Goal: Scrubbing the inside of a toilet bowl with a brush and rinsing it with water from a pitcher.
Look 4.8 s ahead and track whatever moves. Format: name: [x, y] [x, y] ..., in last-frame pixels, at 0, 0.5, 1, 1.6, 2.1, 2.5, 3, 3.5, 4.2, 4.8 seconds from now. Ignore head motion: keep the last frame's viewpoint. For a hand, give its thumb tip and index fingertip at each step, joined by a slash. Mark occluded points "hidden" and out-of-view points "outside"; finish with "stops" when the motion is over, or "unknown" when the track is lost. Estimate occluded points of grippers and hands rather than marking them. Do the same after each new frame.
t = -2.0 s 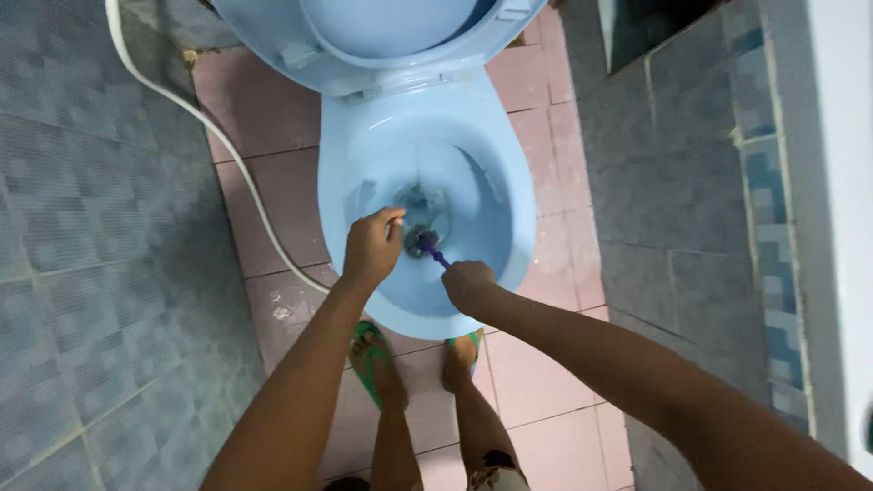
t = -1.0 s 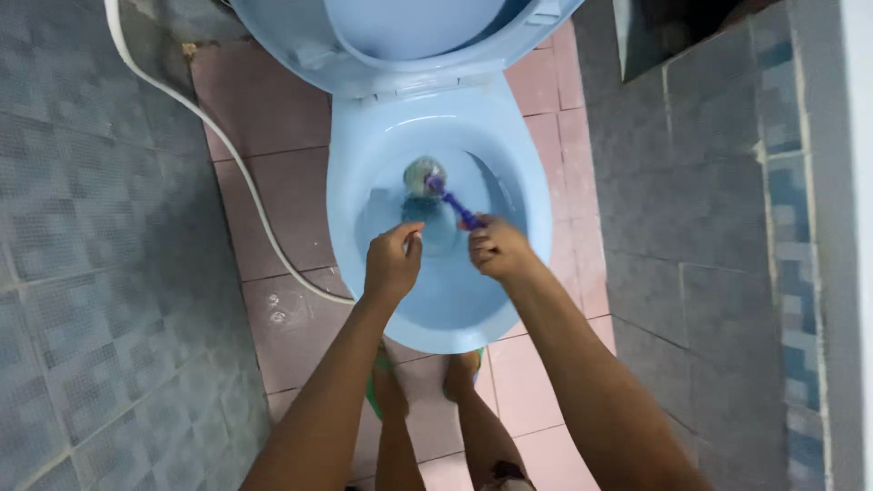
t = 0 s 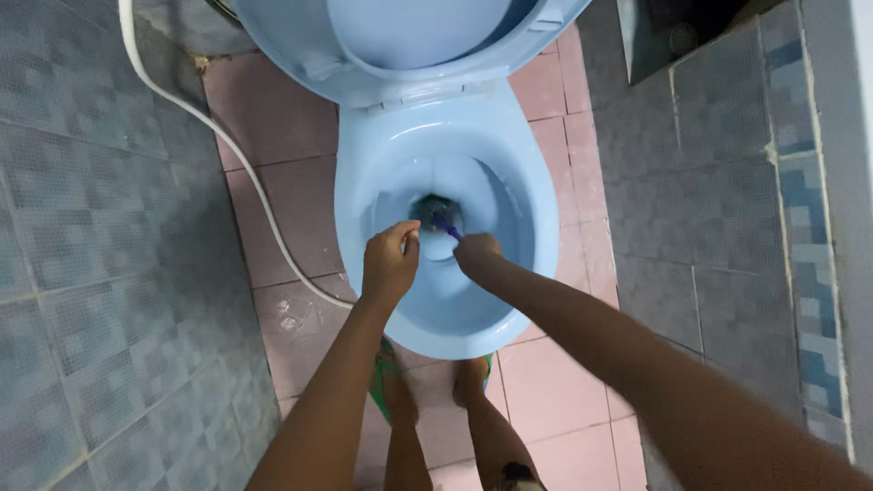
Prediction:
purple toilet brush: [446, 226] [441, 231] [458, 271] [487, 239] [473, 284] [474, 271] [433, 302] [430, 270] [442, 194] [447, 196]
right hand: [474, 264]/[475, 261] [460, 265]/[460, 264] [498, 309]/[501, 300] [522, 266]/[527, 271] [532, 286]/[531, 285] [515, 269]/[509, 267] [467, 322]/[477, 324] [443, 284]/[449, 295] [464, 222]/[460, 225] [469, 212]/[466, 225]

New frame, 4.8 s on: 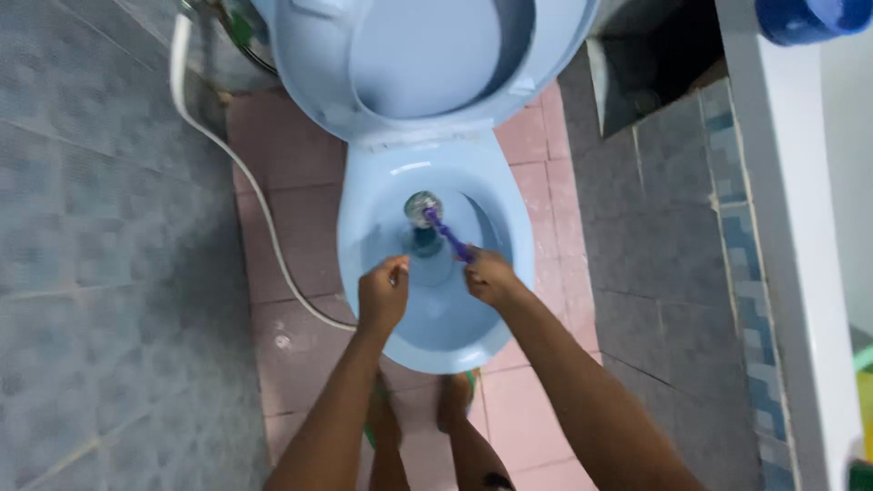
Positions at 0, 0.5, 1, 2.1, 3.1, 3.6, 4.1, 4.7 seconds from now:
purple toilet brush: [443, 230] [424, 261] [423, 238] [418, 219] [415, 213] [416, 224] stops
left hand: [403, 263]/[405, 257] [397, 265]/[399, 258] [402, 266]/[405, 261] [390, 268]/[393, 262] [397, 267]/[400, 258] [402, 269]/[405, 261] [452, 264]/[457, 241] outside
right hand: [462, 247]/[459, 258] [445, 292]/[449, 290] [427, 275]/[436, 267] [430, 206]/[438, 206] [439, 186]/[448, 184] [450, 205]/[463, 203] [463, 267]/[488, 246] outside

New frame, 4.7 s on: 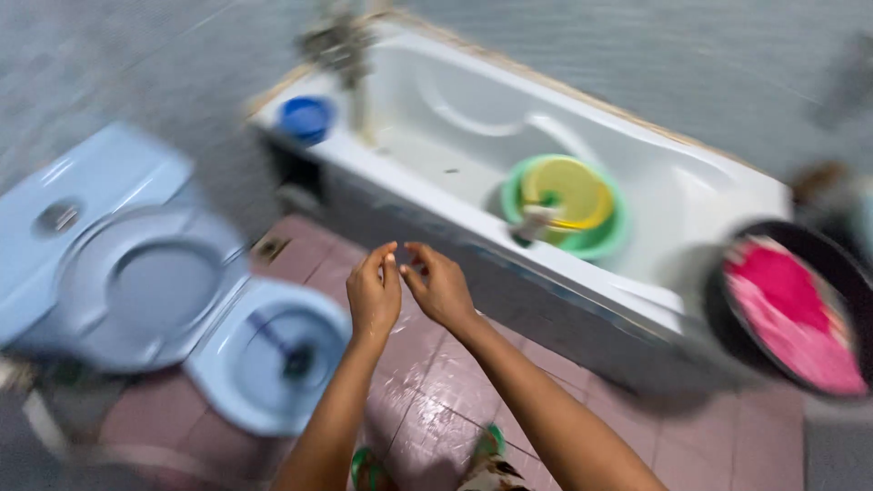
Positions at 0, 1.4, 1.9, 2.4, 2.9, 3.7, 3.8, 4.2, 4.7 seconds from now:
left hand: [390, 255]/[394, 246] outside outside outside outside outside outside outside outside
right hand: [405, 267]/[410, 245] outside outside outside outside outside outside outside outside

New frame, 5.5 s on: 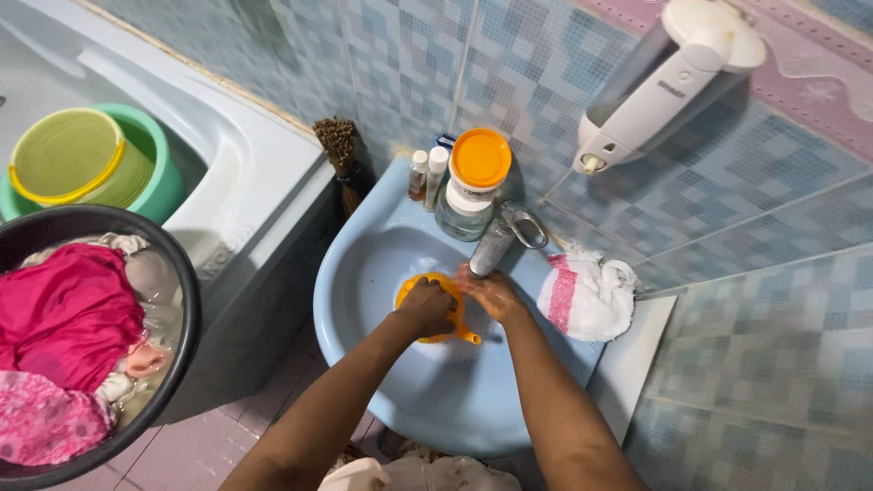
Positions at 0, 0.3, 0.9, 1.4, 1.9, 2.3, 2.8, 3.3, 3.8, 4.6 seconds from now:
orange plastic pitcher with spout: [431, 308] [430, 314] [416, 315] [325, 361] outside outside outside outside outside outside
chrome faucet lever: [525, 226] [525, 226] [511, 229] [495, 262] hidden hidden hidden hidden hidden hidden
left hand: [454, 330]/[446, 317] [451, 328]/[448, 314] [444, 319]/[437, 305] [335, 344]/[328, 326] outside outside outside outside outside outside
right hand: [471, 277]/[471, 265] [509, 260]/[519, 248] [456, 257]/[497, 230] [337, 245]/[365, 212] outside outside outside outside outside outside

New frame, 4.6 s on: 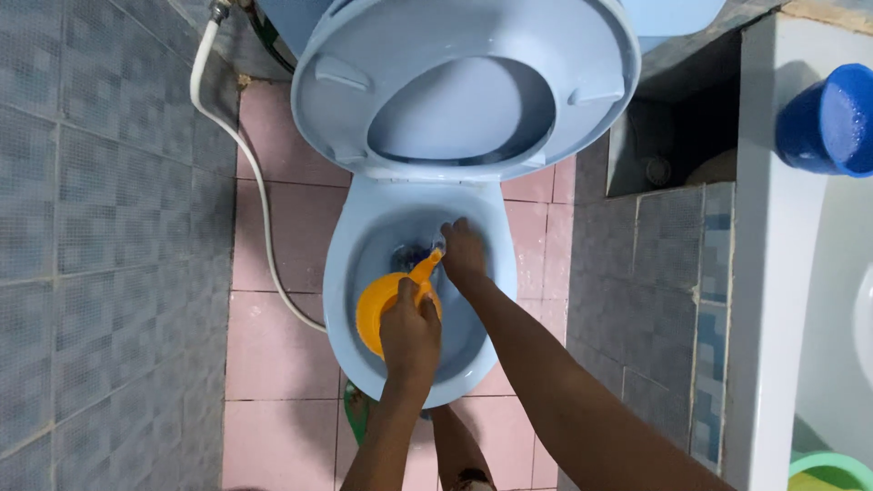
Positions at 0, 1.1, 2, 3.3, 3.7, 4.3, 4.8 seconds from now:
purple toilet brush: [424, 254] [475, 257] [480, 255] [467, 236] [471, 240] [485, 237] [492, 245]
orange plastic pitcher with spout: [394, 311] [377, 334] [332, 338] [312, 312] [305, 311] [388, 323] [406, 336]
left hand: [428, 295]/[418, 287] [434, 323]/[424, 311] [392, 311]/[386, 298] [377, 289]/[377, 274] [373, 286]/[371, 273] [393, 288]/[380, 285] [414, 304]/[399, 299]
right hand: [445, 248]/[445, 232] [507, 284]/[504, 299] [556, 265]/[546, 272] [549, 234]/[538, 244] [557, 250]/[546, 254] [575, 256]/[559, 257] [575, 261]/[565, 259]

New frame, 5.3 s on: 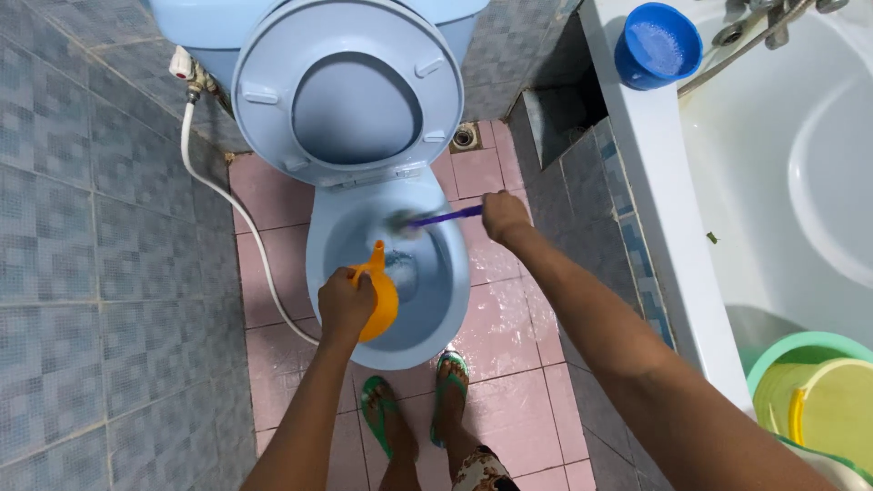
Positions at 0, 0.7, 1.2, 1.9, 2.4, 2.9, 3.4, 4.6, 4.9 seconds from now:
purple toilet brush: [439, 218] [457, 231] [507, 272] outside outside outside outside outside outside
orange plastic pitcher with spout: [368, 299] [379, 303] [381, 323] outside outside outside outside outside outside
left hand: [365, 274]/[355, 276] [384, 283]/[376, 275] [397, 309]/[389, 297] outside outside outside outside outside outside
right hand: [486, 215]/[487, 215] [516, 238]/[510, 234] [543, 303]/[538, 299] outside outside outside outside outside outside

